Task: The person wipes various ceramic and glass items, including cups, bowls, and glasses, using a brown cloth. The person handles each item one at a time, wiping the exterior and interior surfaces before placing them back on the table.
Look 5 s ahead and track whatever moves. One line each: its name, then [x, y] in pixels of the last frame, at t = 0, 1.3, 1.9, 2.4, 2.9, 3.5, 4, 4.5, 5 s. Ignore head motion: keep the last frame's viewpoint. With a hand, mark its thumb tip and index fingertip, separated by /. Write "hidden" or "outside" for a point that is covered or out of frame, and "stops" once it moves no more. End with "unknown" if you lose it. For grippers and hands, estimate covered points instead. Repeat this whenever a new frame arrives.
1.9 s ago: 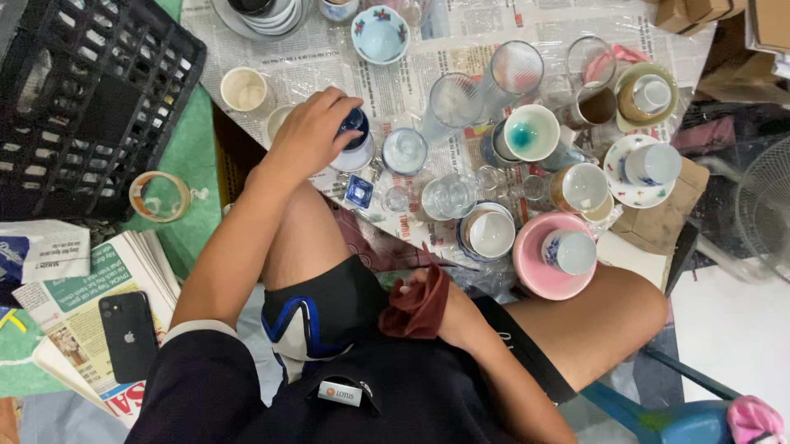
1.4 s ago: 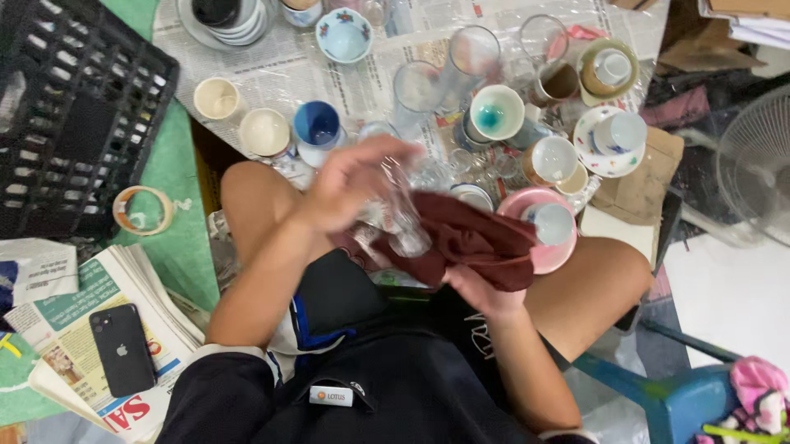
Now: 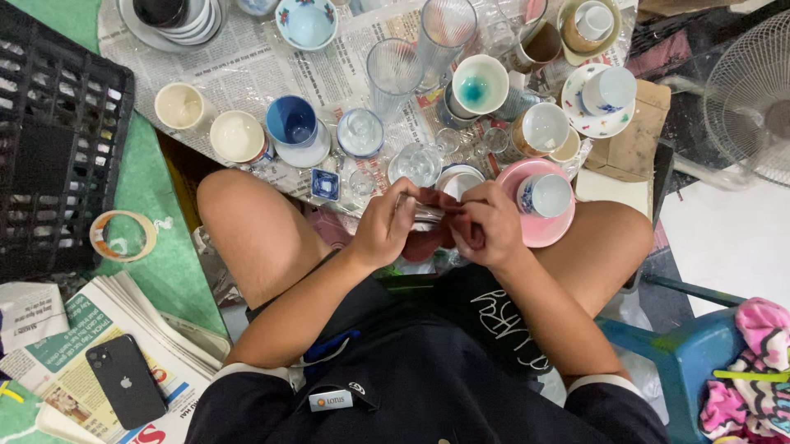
brown cloth: [438, 224] [485, 233] [436, 227] [455, 254] [450, 270] [459, 241] [463, 249] [484, 231] [473, 234]
small slender clear glass: [426, 216] [412, 209] hidden hidden hidden hidden [437, 236] [456, 235] [456, 251]
left hand: [413, 199]/[417, 203] [405, 194]/[430, 194] [458, 248]/[473, 232] [446, 258]/[449, 228] [456, 274]/[446, 229] [459, 251]/[432, 220] [436, 212]/[422, 232] [465, 252]/[444, 223] [466, 262]/[470, 230]
right hand: [449, 214]/[463, 205] [554, 208]/[498, 194] [431, 248]/[462, 202] [456, 260]/[459, 215] [447, 276]/[435, 247] [443, 256]/[454, 223] [456, 243]/[479, 232] [472, 225]/[487, 195] [463, 230]/[464, 212]

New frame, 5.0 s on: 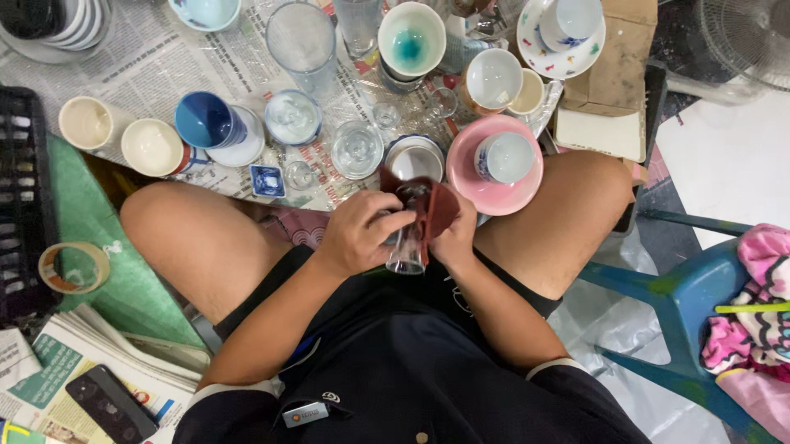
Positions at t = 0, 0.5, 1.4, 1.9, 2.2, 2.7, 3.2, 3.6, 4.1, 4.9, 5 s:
brown cloth: [432, 210] [456, 230] [467, 251] [442, 246] [434, 245] [425, 237] [412, 266] [396, 243] [416, 213] [415, 251] [417, 244]
small slender clear glass: [409, 234] [369, 221] [430, 245] [403, 247] [406, 242] [402, 223] [381, 239] [374, 214] [371, 213] stops
left hand: [416, 247]/[412, 215] [372, 232]/[384, 216] [430, 243]/[429, 264] [412, 230]/[421, 253] [412, 230]/[419, 250] [407, 232]/[401, 215] [371, 204]/[400, 216] [363, 187]/[378, 176] [372, 206]/[363, 207] [375, 217]/[380, 225] [377, 219]/[378, 223]
right hand: [420, 206]/[420, 186] [431, 227]/[441, 202] [426, 234]/[431, 208] [422, 269]/[432, 197] [402, 247]/[419, 206] [400, 237]/[424, 197] [403, 264]/[410, 232] [368, 236]/[384, 214] [412, 204]/[403, 193] [397, 236]/[402, 226] [401, 233]/[406, 218]

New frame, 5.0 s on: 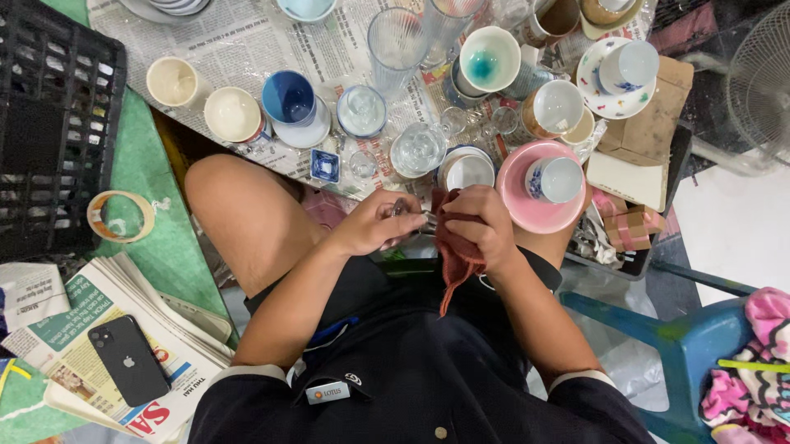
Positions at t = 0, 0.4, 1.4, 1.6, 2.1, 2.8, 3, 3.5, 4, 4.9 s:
brown cloth: [457, 249] [473, 231] [494, 215] [456, 239] [440, 264] [438, 255] [432, 252] [469, 221] [463, 225] [441, 255]
small slender clear glass: [411, 218] [422, 218] [443, 237] [424, 232] [426, 248] [428, 274] [421, 258] [425, 213] [432, 218] outside
left hand: [421, 222]/[418, 226] [435, 233]/[424, 211] [438, 248]/[454, 217] [438, 244]/[444, 208] [442, 242]/[443, 223] [439, 217]/[442, 212] [424, 197]/[423, 202] [388, 179]/[409, 185] [415, 196]/[423, 197] outside
right hand: [441, 238]/[452, 223] [462, 214]/[462, 206] [477, 217]/[469, 199] [439, 253]/[441, 224] [426, 266]/[419, 253] [424, 261]/[423, 264] [430, 256]/[414, 249] [477, 230]/[464, 198] [450, 221]/[464, 196] [450, 206]/[400, 221]

